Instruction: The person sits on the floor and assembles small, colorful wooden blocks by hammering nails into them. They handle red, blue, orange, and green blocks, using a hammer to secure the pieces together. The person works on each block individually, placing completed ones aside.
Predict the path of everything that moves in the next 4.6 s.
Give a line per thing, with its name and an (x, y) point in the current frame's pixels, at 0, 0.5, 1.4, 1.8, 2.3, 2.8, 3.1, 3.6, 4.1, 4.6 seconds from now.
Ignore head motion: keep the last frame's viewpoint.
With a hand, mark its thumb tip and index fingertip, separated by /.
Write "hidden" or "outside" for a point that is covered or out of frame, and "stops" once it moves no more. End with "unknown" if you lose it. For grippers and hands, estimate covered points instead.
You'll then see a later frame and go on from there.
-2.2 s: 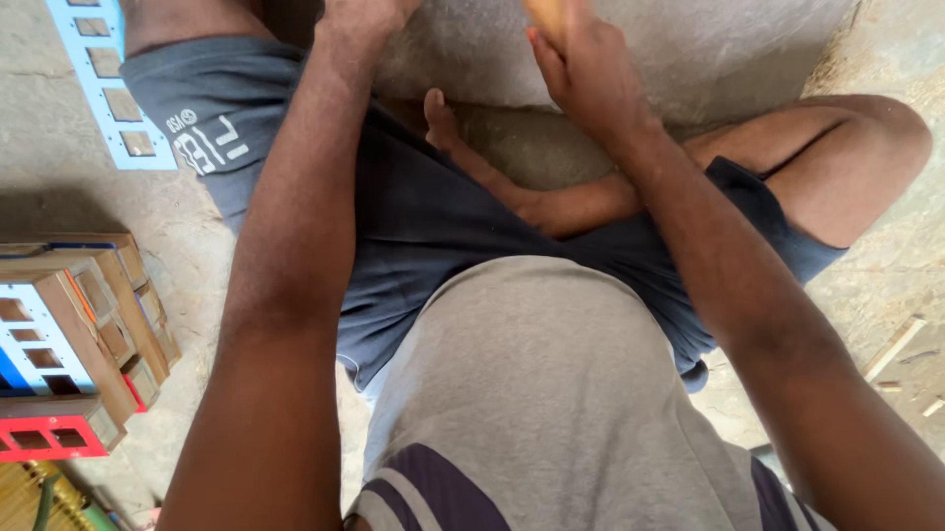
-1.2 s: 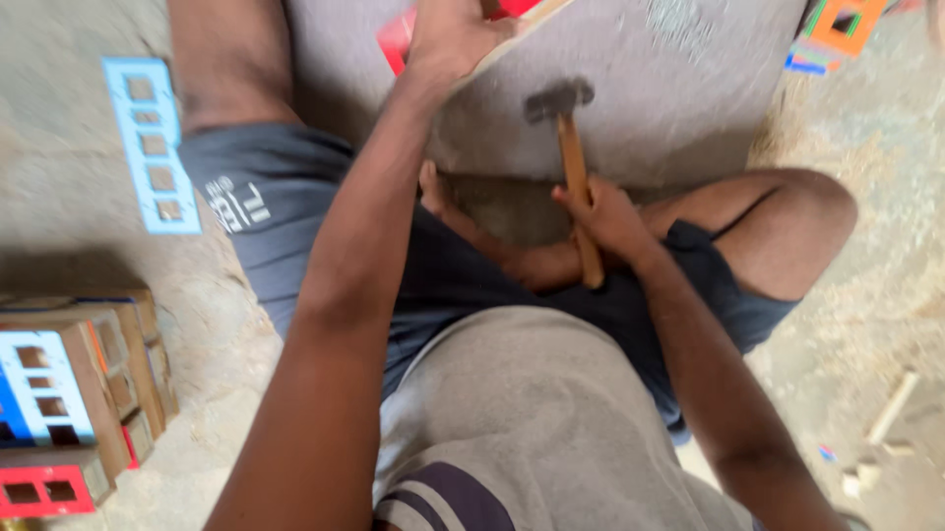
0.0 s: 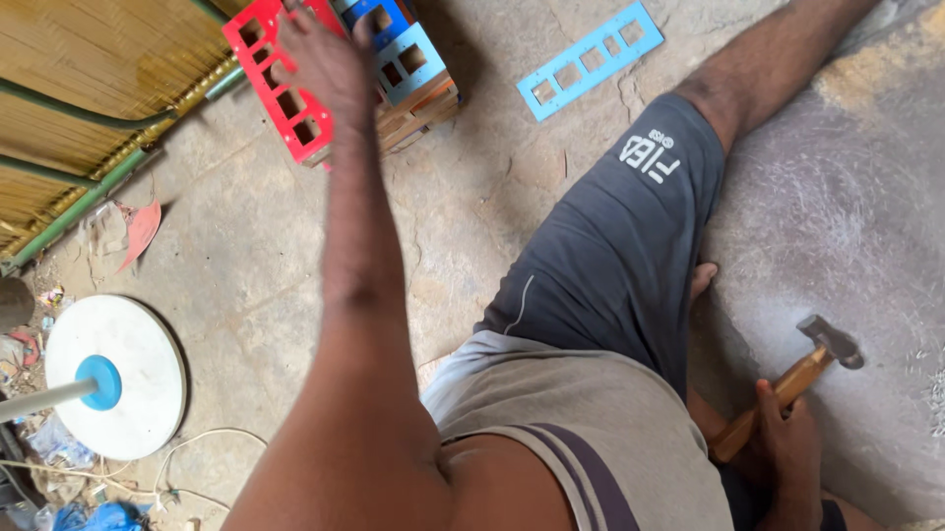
hammer with wooden handle: (790, 386) (781, 391) (774, 395) (774, 395) (774, 395) (774, 395) (774, 395) (774, 395) (812, 396) (936, 346)
wooden box with red faceplate: (322, 68) (342, 80) stops
open rectangular wooden box: hidden hidden outside outside outside outside outside (815, 241) (827, 222) (813, 226)
left hand: (370, 11)/outside (837, 214)/(880, 202) (760, 256)/(770, 246) (759, 256)/(763, 244) (756, 251)/(764, 237) (753, 245)/(759, 231) (798, 153)/(795, 148) (810, 178)/(815, 157) (822, 245)/(837, 211) (802, 248)/(826, 210)
right hand: (761, 383)/(778, 402) (781, 391)/(787, 400) outside outside outside outside outside (910, 413)/(915, 408) (762, 406)/(758, 407) (892, 371)/(915, 381)

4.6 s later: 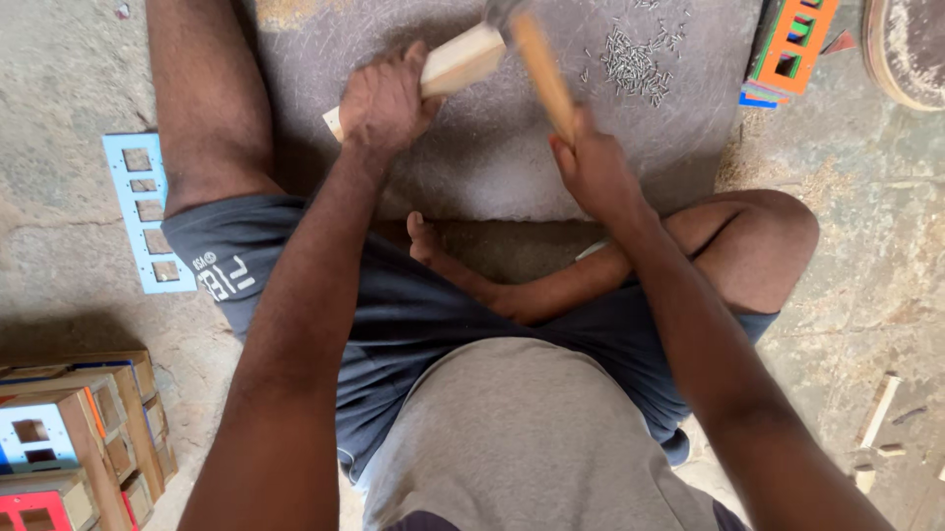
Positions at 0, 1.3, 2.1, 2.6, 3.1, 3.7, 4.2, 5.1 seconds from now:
hammer with wooden handle: (549, 86) (614, 190) (561, 250) stops
open rectangular wooden box: (418, 80) (427, 49) (428, 118) (435, 118) (433, 117) (437, 122) (436, 117) (433, 80)
orange faceplate with square cutouts: (799, 35) (799, 35) (799, 35) (799, 35) (800, 53) (438, 113) (437, 108) (422, 76)
left hand: (439, 97)/(410, 57) (426, 44)/(387, 23) (441, 114)/(438, 85) (477, 116)/(454, 81) (477, 108)/(444, 76) (375, 151)/(382, 89) (353, 137)/(349, 104) (384, 133)/(362, 81)
right hand: (562, 124)/(581, 108) (599, 254)/(639, 208) (558, 280)/(574, 248) (788, 31)/(842, 15) (784, 35)/(810, 35) (499, 144)/(489, 83) (504, 139)/(511, 101) (495, 106)/(505, 78)

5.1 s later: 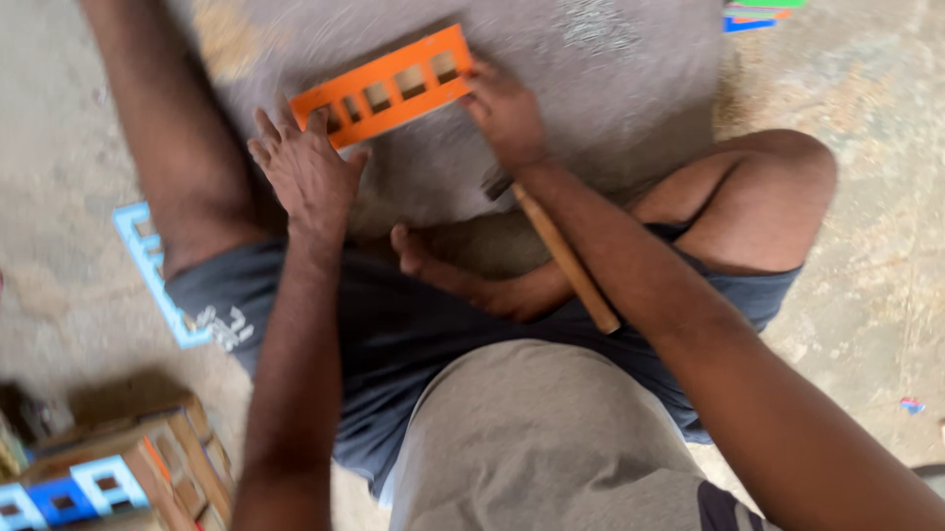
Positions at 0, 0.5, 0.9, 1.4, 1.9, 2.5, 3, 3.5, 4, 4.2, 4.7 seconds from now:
hammer with wooden handle: (551, 245) (551, 245) (551, 245) (551, 245) (551, 245) (551, 245) (551, 245) (541, 167) (540, 130) (692, 247) (563, 168)
small metal nail: hidden hidden (435, 63) (420, 72) (407, 64) (429, 81) (448, 95) (446, 98) hidden hidden hidden
left hand: (353, 155)/(317, 110) (542, 13)/(542, 16) (434, 59)/(436, 42) (415, 69)/(416, 57) (397, 50)/(398, 35) (408, 59)/(410, 70) (445, 97)/(445, 92) (445, 96)/(445, 90) (445, 113)/(441, 54) (443, 105)/(427, 21) (442, 109)/(434, 24)
right hand: (455, 101)/(458, 70) (462, 104)/(462, 80) (451, 102)/(457, 76) (460, 85)/(435, 27) (462, 90)/(434, 26) (466, 85)/(435, 31) (464, 106)/(444, 33) (530, 195)/(545, 142) (541, 169)/(553, 128) (613, 242)/(629, 198) (552, 214)/(562, 208)

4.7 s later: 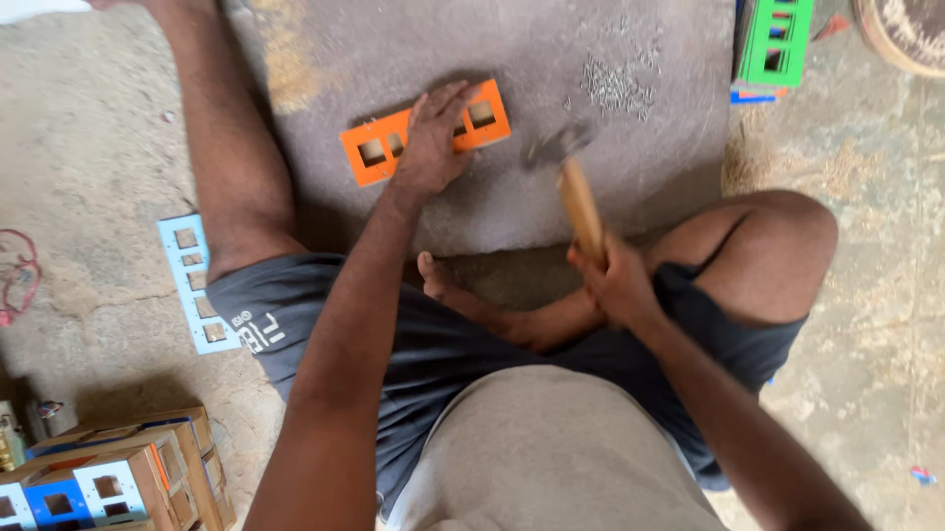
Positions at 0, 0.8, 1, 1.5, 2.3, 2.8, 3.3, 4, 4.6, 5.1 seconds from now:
hammer with wooden handle: (583, 214) (553, 234) (546, 232) (543, 231) (539, 227) (545, 237) (550, 239) (544, 239) (522, 225) (498, 193)
open rectangular wooden box: (427, 136) (457, 118) (463, 116) (453, 118) (453, 118) (453, 118) (453, 118) (453, 118) (456, 133) (455, 135)
orange faceplate with square cutouts: (427, 131) (454, 112) (461, 111) (451, 111) (451, 111) (451, 111) (451, 111) (451, 111) (455, 129) (454, 130)
small metal nail: hidden hidden hidden hidden hidden hidden hidden (358, 159) (423, 160) (421, 164)
left hand: (474, 154)/(476, 82) (411, 174)/(395, 120) (418, 182)/(403, 111) (556, 105)/(547, 99) (563, 84)/(559, 76) (551, 80)/(546, 85) (574, 89)/(564, 71) (356, 165)/(354, 152) (420, 162)/(418, 156) (427, 170)/(420, 153)
right hand: (570, 255)/(579, 250) (551, 272)/(569, 252) (541, 267)/(561, 248) (529, 253)/(547, 238) (525, 247)/(537, 228) (529, 259)/(545, 243) (532, 257)/(549, 247) (538, 255)/(539, 241) (526, 257)/(534, 249) (508, 228)/(515, 210)

